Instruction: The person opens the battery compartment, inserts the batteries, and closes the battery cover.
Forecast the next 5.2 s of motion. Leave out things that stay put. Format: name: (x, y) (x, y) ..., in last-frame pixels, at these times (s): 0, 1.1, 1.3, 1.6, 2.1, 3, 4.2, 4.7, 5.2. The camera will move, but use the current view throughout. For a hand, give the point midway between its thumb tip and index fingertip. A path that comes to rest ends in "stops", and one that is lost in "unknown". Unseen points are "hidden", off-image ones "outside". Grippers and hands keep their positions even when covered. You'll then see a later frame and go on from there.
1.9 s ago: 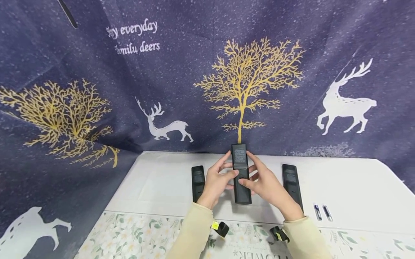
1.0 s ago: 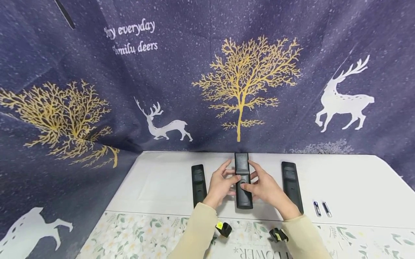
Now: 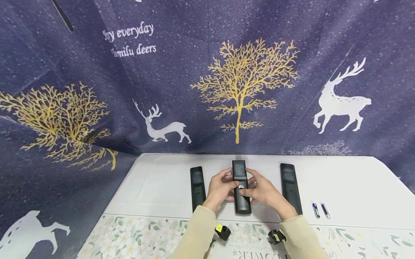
left hand: (236, 176) (237, 179) (237, 179) (236, 180) (237, 183) (244, 173) (283, 179) (287, 180) (287, 182)
right hand: (242, 181) (242, 186) (242, 186) (243, 187) (244, 188) (263, 184) (295, 186) stops

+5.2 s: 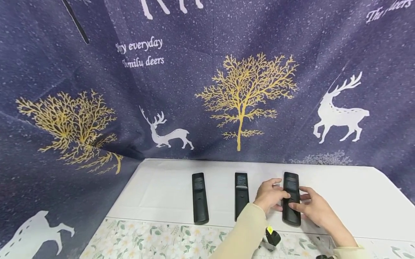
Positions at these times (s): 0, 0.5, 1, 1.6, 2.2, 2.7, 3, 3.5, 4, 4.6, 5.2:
black remote control: (291, 199) (290, 197) (286, 194) (281, 187) (274, 183) stops
black battery cover: (292, 212) (289, 210) (286, 207) (281, 201) (275, 197) stops
left hand: (287, 190) (288, 190) (283, 185) (276, 176) (269, 172) (266, 171) stops
right hand: (295, 195) (294, 194) (291, 193) (286, 187) (279, 189) (275, 191) (275, 192) (276, 192) (277, 193) (276, 191) (276, 189)

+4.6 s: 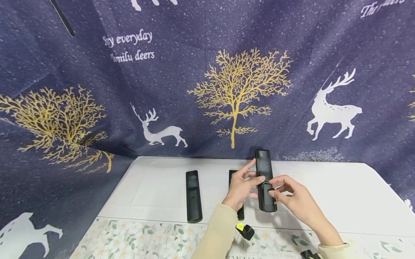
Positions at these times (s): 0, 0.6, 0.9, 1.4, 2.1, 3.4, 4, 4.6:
black battery cover: (268, 194) (267, 194) (267, 194) (267, 194) (271, 191) (282, 188) (282, 191) (283, 196)
right hand: (269, 189) (270, 187) (269, 189) (269, 188) (273, 185) (284, 181) (283, 184) (283, 190)

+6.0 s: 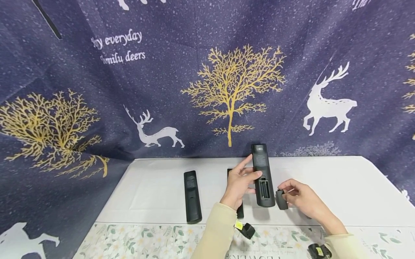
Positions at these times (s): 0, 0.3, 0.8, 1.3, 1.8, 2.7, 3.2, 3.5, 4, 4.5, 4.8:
right hand: (282, 194) (282, 194) (283, 195) (283, 195) (283, 196) (283, 196) (283, 198) (286, 197) (297, 194) (300, 197) (302, 200)

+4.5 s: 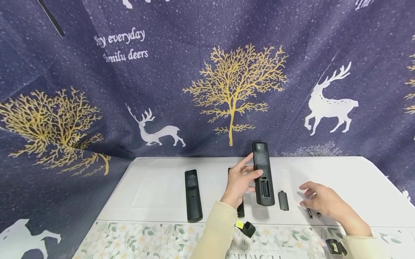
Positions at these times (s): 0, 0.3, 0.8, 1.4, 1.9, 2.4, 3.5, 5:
blue and silver battery: (309, 212) (309, 212) (309, 212) (306, 211) (305, 210) (303, 207) (292, 184) (282, 180)
right hand: (301, 197) (303, 200) (305, 205) (302, 207) (302, 206) (301, 204) (291, 182) (282, 177)

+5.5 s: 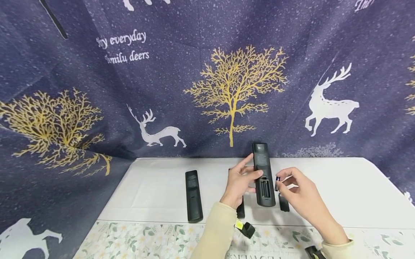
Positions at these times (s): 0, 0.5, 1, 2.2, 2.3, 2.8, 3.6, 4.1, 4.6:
blue and silver battery: (277, 183) (274, 184) (269, 186) (264, 188) (264, 187) (265, 188) (267, 191) stops
right hand: (277, 180) (274, 181) (269, 182) (265, 182) (266, 180) (273, 169) stops

